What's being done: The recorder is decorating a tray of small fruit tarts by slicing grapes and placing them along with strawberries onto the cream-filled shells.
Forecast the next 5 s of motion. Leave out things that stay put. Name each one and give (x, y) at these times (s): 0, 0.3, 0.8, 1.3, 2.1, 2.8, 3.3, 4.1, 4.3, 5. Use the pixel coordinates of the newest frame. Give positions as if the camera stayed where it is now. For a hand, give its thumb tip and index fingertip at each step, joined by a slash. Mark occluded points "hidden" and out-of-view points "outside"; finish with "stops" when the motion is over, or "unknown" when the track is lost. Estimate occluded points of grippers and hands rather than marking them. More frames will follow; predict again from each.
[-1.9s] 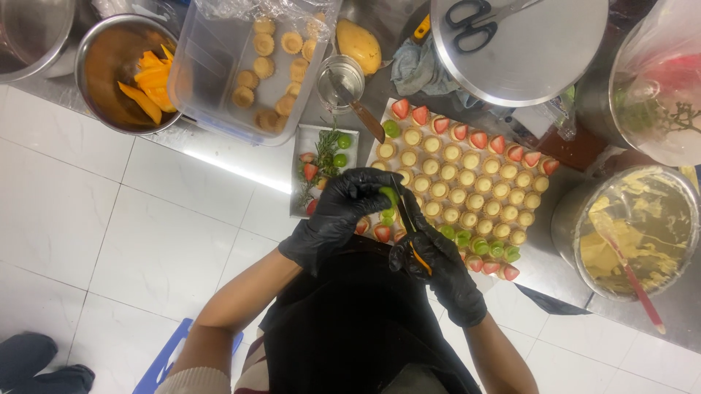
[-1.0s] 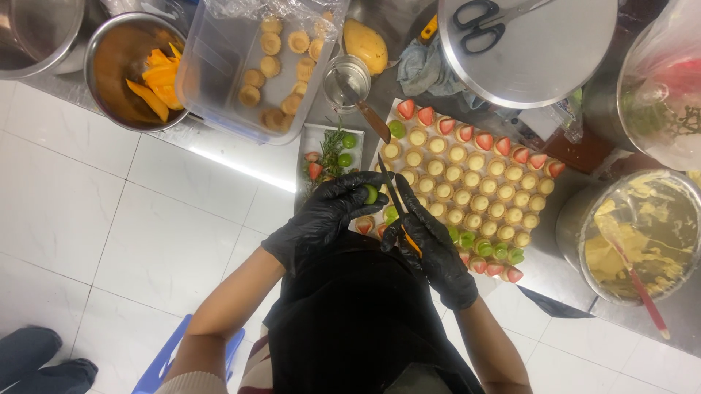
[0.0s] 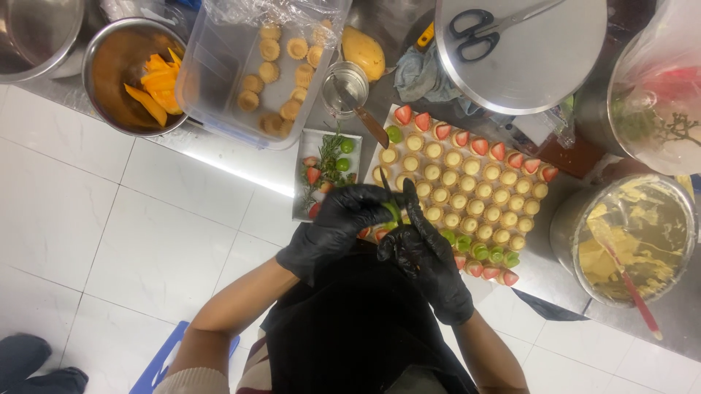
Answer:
orange-handled knife: (398, 219) (406, 226) (444, 244) (464, 258) (474, 261) (433, 252) (409, 230) (426, 247) (429, 243) (439, 249)
green grape half: (391, 211) (399, 205) (434, 179) (423, 163) (408, 141) stops
green grape: (347, 144) (347, 144) (347, 144) (347, 144) (347, 144) (348, 142) (373, 193) (407, 229) (414, 228) (428, 230)
left hand: (386, 214)/(390, 199) (394, 212)/(405, 188) (428, 186)/(435, 170) (414, 146)/(419, 139) (368, 179)/(374, 166) (352, 156)/(349, 139) (366, 195)/(374, 178) (406, 240)/(412, 209) (410, 237)/(417, 208) (421, 239)/(428, 212)
right hand: (403, 236)/(408, 189) (411, 240)/(414, 197) (446, 278)/(447, 229) (462, 290)/(464, 247) (469, 289)/(470, 269) (497, 287)/(467, 282) (413, 250)/(413, 209) (428, 259)/(441, 214) (434, 254)/(448, 208) (443, 269)/(450, 216)

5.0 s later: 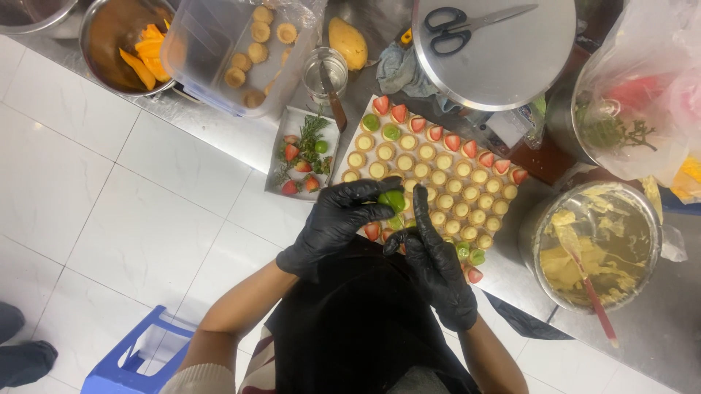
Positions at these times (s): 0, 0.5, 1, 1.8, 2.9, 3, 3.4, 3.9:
orange-handled knife: (403, 224) (404, 224) (412, 205) (441, 158) (404, 175) (398, 186) (403, 203) (412, 215)
green grape: (391, 201) (397, 206) (393, 201) (387, 174) (369, 166) (378, 173) (394, 200) (403, 208)
green grape half: hidden hidden hidden (409, 169) (406, 140) stops
left hand: (386, 213)/(396, 188) (392, 219)/(402, 188) (395, 205)/(403, 186) (400, 186)/(404, 169) (369, 172)/(375, 150) (377, 177)/(385, 158) (389, 205)/(400, 187) (395, 214)/(404, 199)
right hand: (405, 243)/(417, 193) (407, 243)/(422, 198) (417, 220)/(404, 187) (414, 178)/(419, 158) (411, 179)/(409, 151) (407, 192)/(401, 164) (415, 224)/(409, 187) (422, 245)/(418, 197)

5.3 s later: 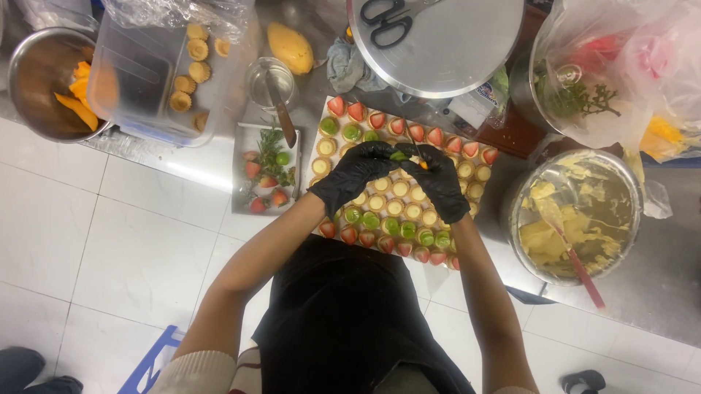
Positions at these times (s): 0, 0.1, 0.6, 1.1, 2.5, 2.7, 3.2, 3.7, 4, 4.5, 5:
orange-handled knife: (417, 152) (418, 149) (416, 135) (405, 134) (348, 208) (358, 218) (376, 233) (386, 237) (390, 243) (388, 247) (388, 236)
green grape: (399, 155) (398, 154) (399, 141) stops
green grape: (283, 158) (283, 158) (283, 158) (283, 158) (333, 184) (343, 190) (363, 214) (375, 220) (376, 214) (386, 226) (384, 225)
left hand: (389, 164)/(391, 154) (391, 164)/(392, 154) (392, 146)/(395, 137) (391, 137)/(398, 134) (327, 194)/(336, 172) (337, 201)/(342, 177) (357, 227)/(364, 210) (368, 235)/(379, 211) (370, 226)/(380, 200) (374, 239)/(383, 219) (372, 240)/(384, 206)
right hand: (404, 164)/(402, 148) (403, 161)/(401, 147) (400, 147)/(400, 138) (401, 146)/(407, 138) (357, 224)/(360, 186) (369, 235)/(375, 192) (381, 246)/(390, 205) (393, 256)/(402, 209) (399, 264)/(406, 221) (398, 262)/(406, 215) (397, 252)/(408, 208)

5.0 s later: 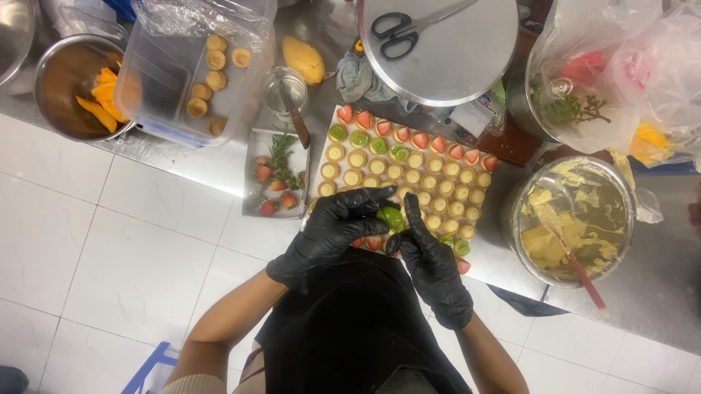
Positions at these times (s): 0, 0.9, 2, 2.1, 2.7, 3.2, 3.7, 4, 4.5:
orange-handled knife: (394, 230) (424, 218) (435, 207) (436, 206) (441, 155) (421, 142) (417, 202) (413, 221) (419, 223)
green grape: (391, 217) (387, 231) (402, 214) (402, 214) (382, 191) (368, 175) (396, 188) (402, 201) (409, 219)
green grape half: hidden (405, 219) (413, 213) (413, 212) (420, 164) (415, 153) stops
left hand: (381, 229)/(391, 197) (388, 223)/(399, 216) (396, 224)/(401, 210) (397, 223)/(402, 212) (403, 179)/(407, 169) (369, 176)/(371, 155) (392, 190)/(398, 171) (396, 203)/(401, 187) (399, 219)/(407, 206)
right hand: (403, 245)/(413, 202) (412, 230)/(408, 217) (412, 223)/(417, 198) (413, 222)/(417, 197) (423, 170)/(422, 159) (418, 155)/(423, 147) (426, 208)/(415, 179) (428, 235)/(418, 212) (421, 239)/(421, 199)

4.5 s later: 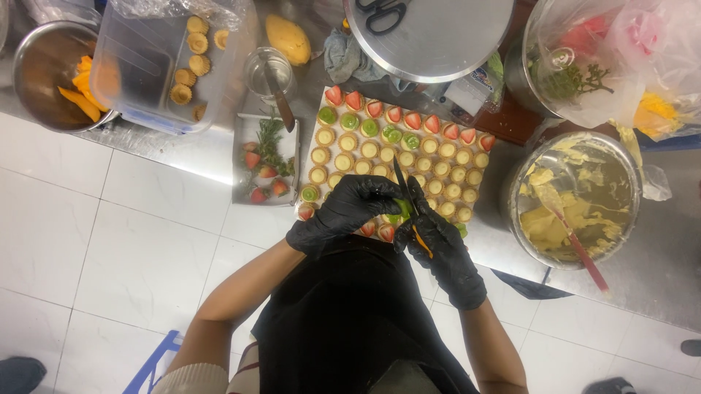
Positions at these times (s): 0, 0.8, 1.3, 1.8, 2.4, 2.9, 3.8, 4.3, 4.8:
orange-handled knife: (410, 211) (403, 213) (438, 237) (463, 249) (464, 245) (468, 244) (480, 257) (480, 261) (488, 262)
green grape: (402, 207) (404, 212) (418, 163) (433, 145) (421, 149) hidden hidden (429, 141) (429, 141)
left hand: (390, 208)/(398, 194) (394, 215)/(406, 192) (415, 171)/(424, 154) (435, 148)/(438, 138) (416, 149)/(423, 140) (458, 147)/(459, 136) (556, 77)/(560, 71) (562, 64)/(561, 52) (569, 69)/(571, 64)
right hand: (412, 228)/(412, 186) (412, 252)/(418, 209) (461, 256)/(441, 230) (469, 280)/(465, 241) (469, 278)/(466, 237) (469, 279)/(472, 238) (474, 278)/(476, 246) (472, 277)/(473, 253) (482, 276)/(481, 251)

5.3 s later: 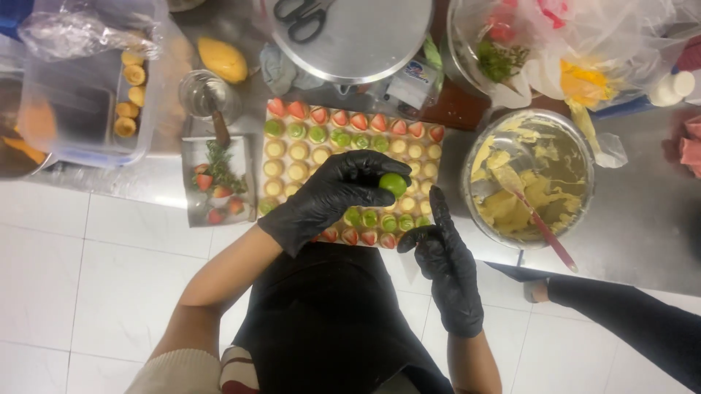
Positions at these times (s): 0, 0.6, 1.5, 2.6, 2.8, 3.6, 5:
orange-handled knife: (435, 224) (318, 230) (340, 242) (338, 224) (332, 216) (358, 215) (416, 134)
green grape: (393, 184) (324, 222) (310, 213) (331, 227) (335, 220) (340, 224) (321, 196)
left hand: (388, 203)/(404, 161) (316, 241)/(322, 225) (305, 229)/(313, 198) (326, 241)/(334, 218) (326, 242)/(336, 211) (331, 235)/(341, 226) (324, 198)/(326, 177)
right hand: (430, 243)/(437, 197) (334, 252)/(334, 202) (351, 260)/(350, 210) (354, 248)/(346, 213) (352, 241)/(343, 208) (342, 237)/(340, 217) (404, 149)/(408, 143)

